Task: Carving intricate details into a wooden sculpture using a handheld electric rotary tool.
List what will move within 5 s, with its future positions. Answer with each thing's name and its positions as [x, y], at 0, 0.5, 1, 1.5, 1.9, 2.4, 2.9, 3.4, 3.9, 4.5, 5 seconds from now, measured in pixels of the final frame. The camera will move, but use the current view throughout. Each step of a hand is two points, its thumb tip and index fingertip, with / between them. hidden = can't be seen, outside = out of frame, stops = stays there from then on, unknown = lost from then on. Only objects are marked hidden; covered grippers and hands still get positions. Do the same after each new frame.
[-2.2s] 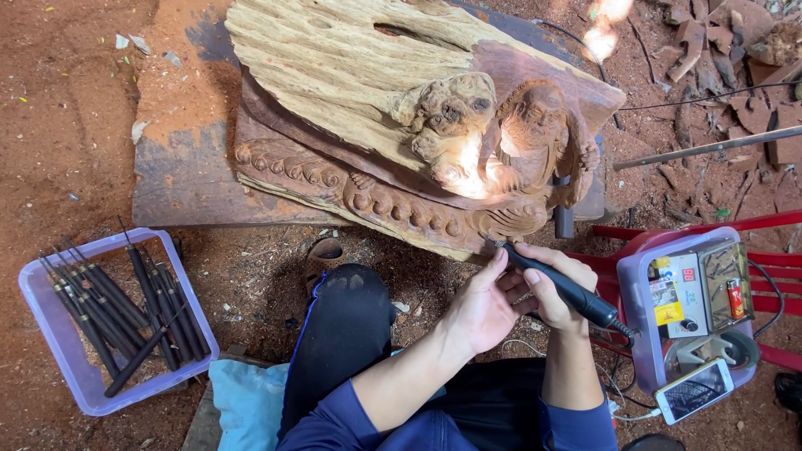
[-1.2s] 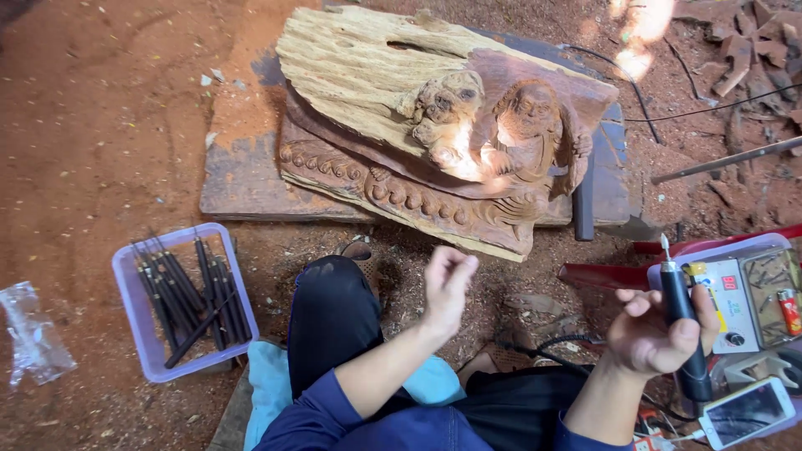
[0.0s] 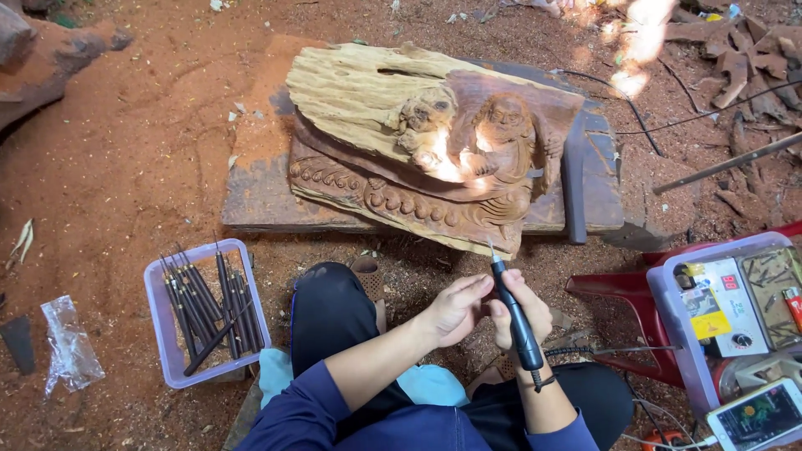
black handheld rotary tool: [515, 313] [500, 292] [489, 290] [489, 293] [490, 293] [489, 292] [490, 294] [495, 295] [492, 298] [466, 285] [467, 289]
left hand: [493, 273]/[509, 275] [479, 250]/[487, 259] [469, 240]/[475, 251] [469, 248]/[474, 257] [471, 246]/[477, 257] [470, 246]/[476, 256] [469, 248]/[477, 257] [470, 253]/[486, 260] [471, 255]/[486, 262] [453, 235]/[466, 242] [455, 238]/[464, 247]
right hand: [496, 299]/[506, 273] [474, 285]/[480, 260] [463, 278]/[466, 256] [460, 279]/[461, 261] [465, 277]/[466, 261] [462, 274]/[464, 258] [459, 278]/[460, 262] [469, 287]/[472, 263] [466, 292]/[472, 264] [446, 279]/[449, 257] [448, 282]/[451, 260]

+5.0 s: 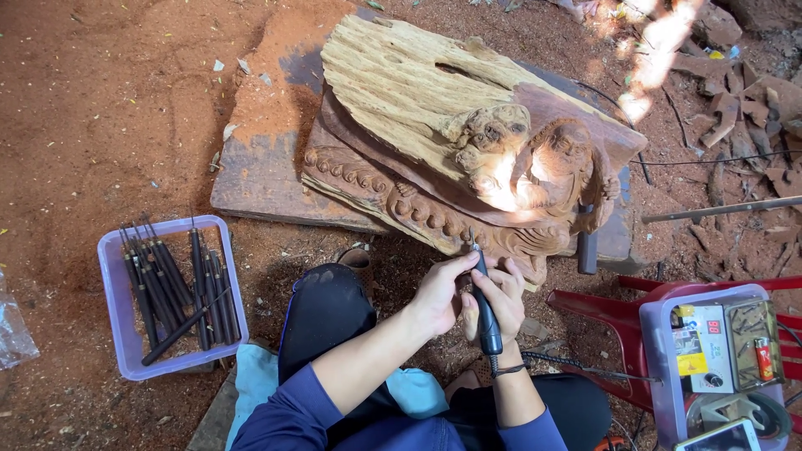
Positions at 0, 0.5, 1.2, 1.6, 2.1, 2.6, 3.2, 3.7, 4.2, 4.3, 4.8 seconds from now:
black handheld rotary tool: [485, 304] [487, 306] [492, 299] [497, 299] [494, 297] [502, 306] [501, 311] stops
left hand: [483, 249]/[487, 259] [485, 251]/[489, 259] [480, 245]/[497, 252] [491, 244]/[499, 253] [483, 243]/[500, 250] [501, 250]/[509, 261] [502, 256]/[510, 266] [494, 256]/[505, 265] stops
right hand: [464, 294]/[472, 271] [465, 295]/[473, 272] [470, 288]/[478, 265] [473, 285]/[482, 263] [472, 282]/[480, 261] [479, 289]/[491, 269] [481, 300]/[492, 277] stops

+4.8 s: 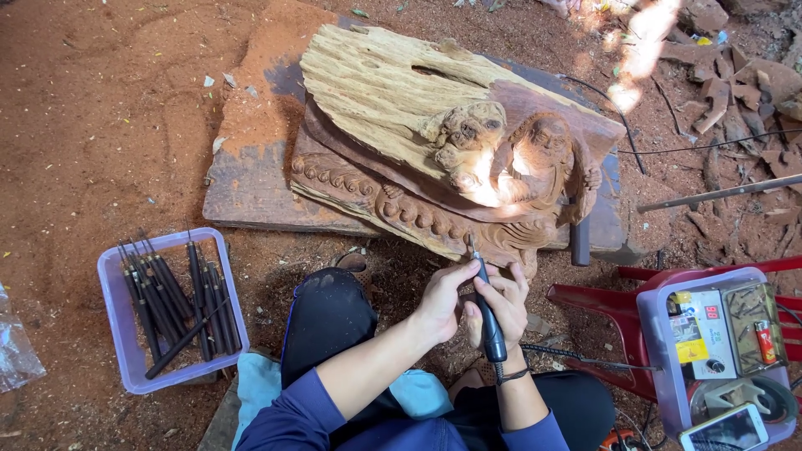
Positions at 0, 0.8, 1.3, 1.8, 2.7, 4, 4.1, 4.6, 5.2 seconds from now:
black handheld rotary tool: [487, 312] [652, 345] [633, 346] [647, 334] [520, 326] [502, 323] stops
left hand: [480, 258]/[490, 266] [502, 322]/[543, 306] [478, 348]/[514, 327] [452, 328]/[447, 326] [494, 277]/[505, 285] [479, 278]/[491, 281] stops
right hand: [467, 303]/[475, 278] [655, 344]/[668, 315] [637, 348]/[643, 313] [650, 327]/[666, 298] [493, 315]/[496, 289] [475, 311]/[478, 288] stops

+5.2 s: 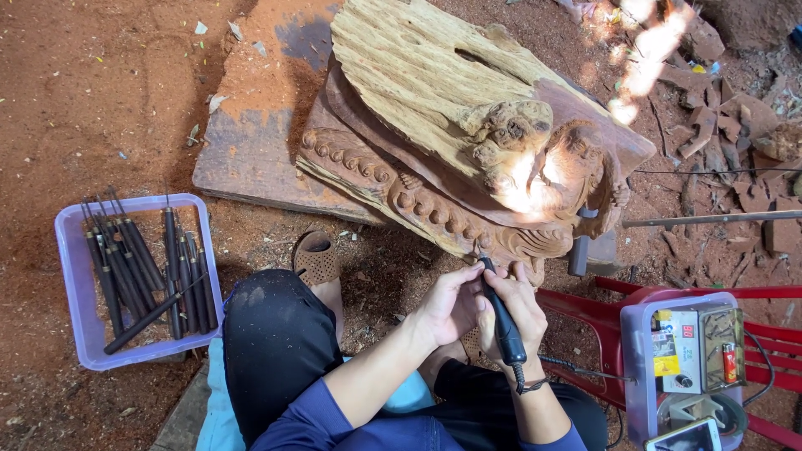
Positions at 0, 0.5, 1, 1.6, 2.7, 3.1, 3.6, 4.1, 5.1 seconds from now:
black handheld rotary tool: [501, 313] [503, 313] [511, 303] [516, 304] [523, 306] [497, 303] [491, 301] [499, 328] [480, 304]
left hand: [478, 264]/[489, 269] [477, 267]/[491, 270] [485, 260]/[493, 265] [488, 263]/[492, 269] [492, 266]/[500, 268] [466, 251]/[485, 253] [465, 246]/[485, 250] [483, 271]/[494, 279] [467, 252]/[474, 264]
right hand: [479, 295]/[484, 272] [480, 297]/[484, 274] [491, 289]/[491, 266] [497, 294]/[494, 272] [503, 297]/[500, 274] [476, 296]/[476, 272] [471, 291]/[472, 269] [470, 302]/[486, 275] [458, 275]/[469, 252]

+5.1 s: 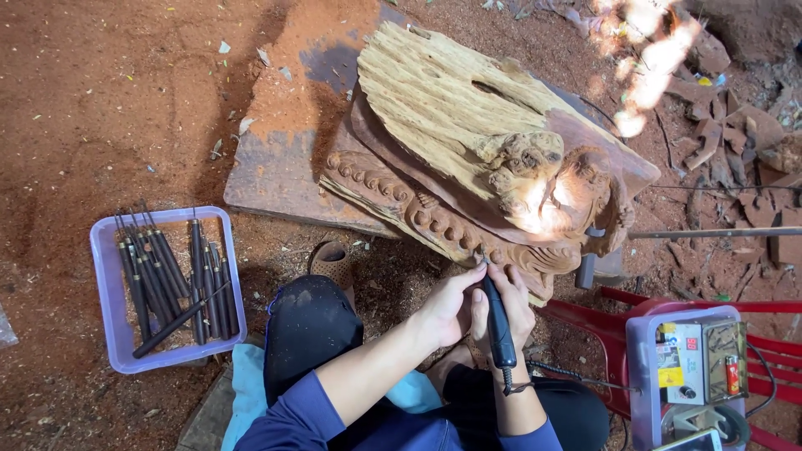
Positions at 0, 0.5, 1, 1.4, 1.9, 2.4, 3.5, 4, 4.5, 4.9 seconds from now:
black handheld rotary tool: [496, 317] [501, 322] [512, 320] [511, 322] [511, 321] [505, 331] [488, 322] stops
left hand: [483, 264]/[489, 277] [483, 268]/[486, 280] [494, 269]/[498, 280] [491, 273]/[497, 282] [488, 273]/[494, 281] [485, 277]/[490, 287] [477, 268]/[475, 284] stops
right hand: [475, 289]/[486, 266] [476, 296]/[486, 272] [486, 301]/[495, 272] [486, 303]/[492, 273] [483, 304]/[490, 275] [479, 297]/[495, 279] [472, 283]/[481, 270] stops

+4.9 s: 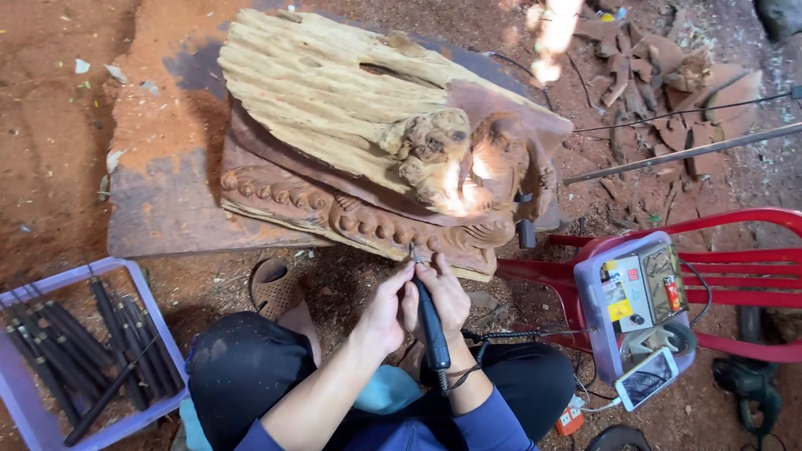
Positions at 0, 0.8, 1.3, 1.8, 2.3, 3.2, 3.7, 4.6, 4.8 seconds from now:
black handheld rotary tool: [429, 318] [435, 316] [443, 316] [443, 316] [442, 316] [444, 314] [443, 315] [461, 341] [485, 307]
left hand: [413, 261]/[408, 278] [418, 264]/[416, 276] [418, 264]/[420, 275] [422, 261]/[420, 278] [425, 261]/[421, 277] [430, 257]/[424, 276] [430, 258]/[423, 276] [431, 288]/[447, 290] [440, 270]/[456, 259]
right hand: [407, 284]/[414, 267] [412, 282]/[418, 264] [417, 284]/[423, 266] [419, 283]/[423, 265] [421, 280]/[426, 266] [423, 276]/[429, 262] [422, 277]/[427, 262] [444, 379]/[466, 302] [471, 323]/[469, 288]

